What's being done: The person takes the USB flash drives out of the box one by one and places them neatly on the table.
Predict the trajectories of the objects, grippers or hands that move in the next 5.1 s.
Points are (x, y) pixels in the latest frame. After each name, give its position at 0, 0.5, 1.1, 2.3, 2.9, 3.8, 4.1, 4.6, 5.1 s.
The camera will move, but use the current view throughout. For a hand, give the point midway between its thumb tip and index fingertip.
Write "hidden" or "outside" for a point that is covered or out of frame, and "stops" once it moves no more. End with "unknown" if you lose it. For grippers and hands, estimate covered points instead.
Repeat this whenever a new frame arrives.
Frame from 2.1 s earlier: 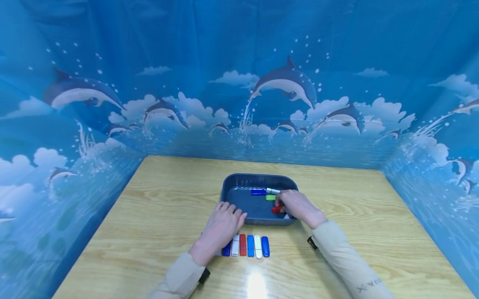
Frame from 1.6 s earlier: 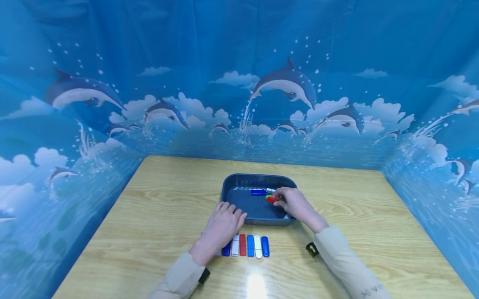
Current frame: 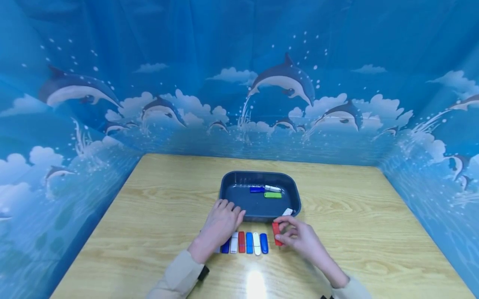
red USB flash drive: (277, 233) (274, 241) stops
white USB flash drive: (287, 213) (287, 213) (287, 213) (287, 213) (279, 212) (272, 200) (273, 197) (276, 195) (281, 208)
right hand: (275, 230) (271, 240) (275, 236) (281, 209) (282, 211) (271, 201) (272, 198) (274, 192) (279, 204)

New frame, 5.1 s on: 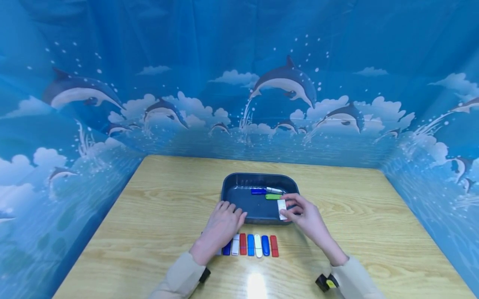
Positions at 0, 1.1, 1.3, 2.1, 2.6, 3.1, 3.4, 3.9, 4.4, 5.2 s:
white USB flash drive: (282, 209) (284, 245) stops
green USB flash drive: (273, 197) (273, 197) (273, 197) (273, 197) (273, 197) (271, 197) (272, 197) (272, 196) (274, 192) (286, 203)
right hand: (281, 206) (282, 244) (283, 243) (286, 216) (277, 197) (273, 197) (272, 199) (275, 196) (274, 192) (285, 200)

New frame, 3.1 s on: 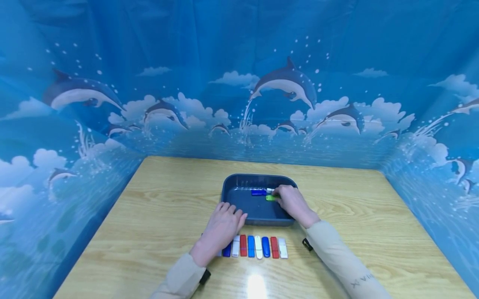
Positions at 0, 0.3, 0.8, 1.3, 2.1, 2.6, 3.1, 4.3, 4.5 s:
green USB flash drive: (272, 198) (272, 198) (273, 196) (274, 193) (286, 204) (293, 221) (295, 239) (292, 248) (292, 248)
right hand: (274, 198) (272, 200) (275, 197) (274, 193) (286, 201) (293, 219) (294, 235) (292, 240) (291, 229)

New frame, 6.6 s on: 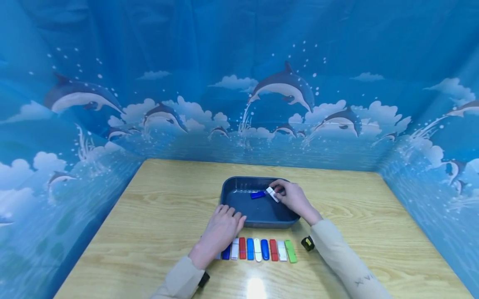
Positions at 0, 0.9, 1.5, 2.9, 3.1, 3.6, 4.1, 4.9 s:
white USB flash drive with cap line: (273, 194) (290, 205) (302, 227) (300, 250) stops
right hand: (272, 191) (290, 200) (301, 223) (296, 230) (288, 218) (262, 198) (258, 200) (262, 202)

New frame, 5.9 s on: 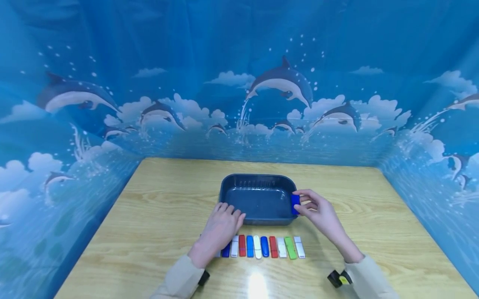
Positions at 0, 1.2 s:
dark blue USB flash drive: (296, 205) (308, 247)
right hand: (294, 200) (308, 239)

